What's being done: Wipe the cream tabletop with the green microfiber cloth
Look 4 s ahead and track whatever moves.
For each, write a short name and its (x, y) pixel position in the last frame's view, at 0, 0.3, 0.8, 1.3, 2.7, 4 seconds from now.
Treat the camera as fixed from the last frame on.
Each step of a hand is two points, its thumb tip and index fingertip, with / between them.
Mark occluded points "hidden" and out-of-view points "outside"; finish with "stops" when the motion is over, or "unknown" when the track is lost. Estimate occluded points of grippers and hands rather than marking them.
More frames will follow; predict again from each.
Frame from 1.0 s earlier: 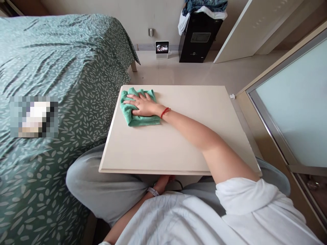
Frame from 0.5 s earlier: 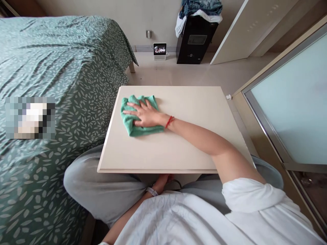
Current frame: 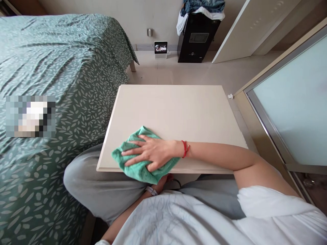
green microfiber cloth: (145, 155) (143, 115) (151, 99) (152, 155) (165, 142) (171, 112)
left hand: (170, 172)/(172, 172) (169, 171)/(173, 174) (169, 171)/(173, 174) (169, 171)/(171, 172) (162, 186)/(163, 187) unknown
right hand: (144, 164)/(125, 166) (137, 121)/(125, 113) (144, 104)/(136, 95) (152, 166)/(133, 166) (160, 150)/(143, 142) (164, 116)/(155, 106)

